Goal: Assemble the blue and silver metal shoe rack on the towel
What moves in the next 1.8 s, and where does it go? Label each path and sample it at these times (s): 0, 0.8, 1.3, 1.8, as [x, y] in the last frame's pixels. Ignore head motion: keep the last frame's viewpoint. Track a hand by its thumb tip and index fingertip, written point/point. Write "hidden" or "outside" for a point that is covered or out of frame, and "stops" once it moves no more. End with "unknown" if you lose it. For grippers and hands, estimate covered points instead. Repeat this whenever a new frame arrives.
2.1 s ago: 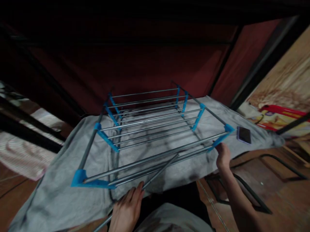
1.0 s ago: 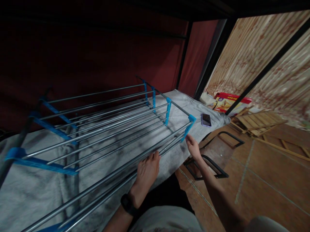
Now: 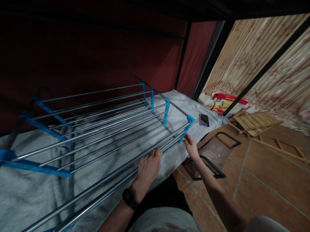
blue and silver metal shoe rack: [119, 132] [120, 139] stops
silver metal rod: [142, 166] [136, 176] [137, 177] [135, 179]
left hand: [159, 154]/[159, 152] [151, 167]/[159, 158] [114, 191]/[107, 190] [129, 214]/[131, 209]
right hand: [184, 141]/[183, 132] [136, 195]/[118, 199] [95, 211]/[82, 219] [91, 218]/[72, 228]

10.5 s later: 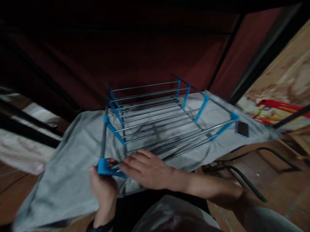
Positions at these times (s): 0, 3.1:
left hand: [97, 166]/[111, 164] [164, 190]/[169, 185]
right hand: [131, 179]/[120, 173] [210, 142]/[208, 139]

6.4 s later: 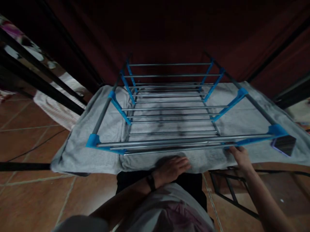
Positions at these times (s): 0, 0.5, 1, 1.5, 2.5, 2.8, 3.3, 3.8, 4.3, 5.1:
blue and silver metal shoe rack: hidden [177, 113] [169, 114] [170, 114] [170, 115] [169, 116] [171, 117] [170, 117] [170, 117] [171, 114]
left hand: [184, 170]/[191, 167] [137, 158]/[136, 158] [122, 159]/[118, 154] [128, 156]/[126, 156] [128, 155]/[126, 155] [125, 155]/[123, 152] [124, 154]/[123, 151] [124, 154]/[123, 152] [124, 154]/[124, 152] [125, 152]/[123, 149]

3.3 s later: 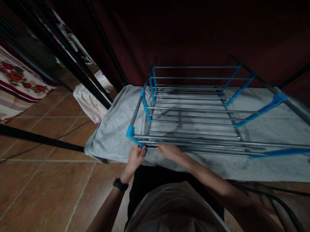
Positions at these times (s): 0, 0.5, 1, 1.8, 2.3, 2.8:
blue and silver metal shoe rack: [193, 117] [192, 117] [192, 117] [192, 114] [207, 112] [207, 112]
left hand: [145, 147]/[144, 144] [144, 148]/[144, 145] [144, 147]/[144, 145] [146, 146]/[143, 142] [170, 170]/[185, 166] [195, 169]/[207, 169]
right hand: [158, 148]/[156, 147] [148, 147]/[144, 146] [148, 147]/[144, 145] [160, 147]/[158, 144] [222, 170]/[216, 161] [247, 169]/[244, 165]

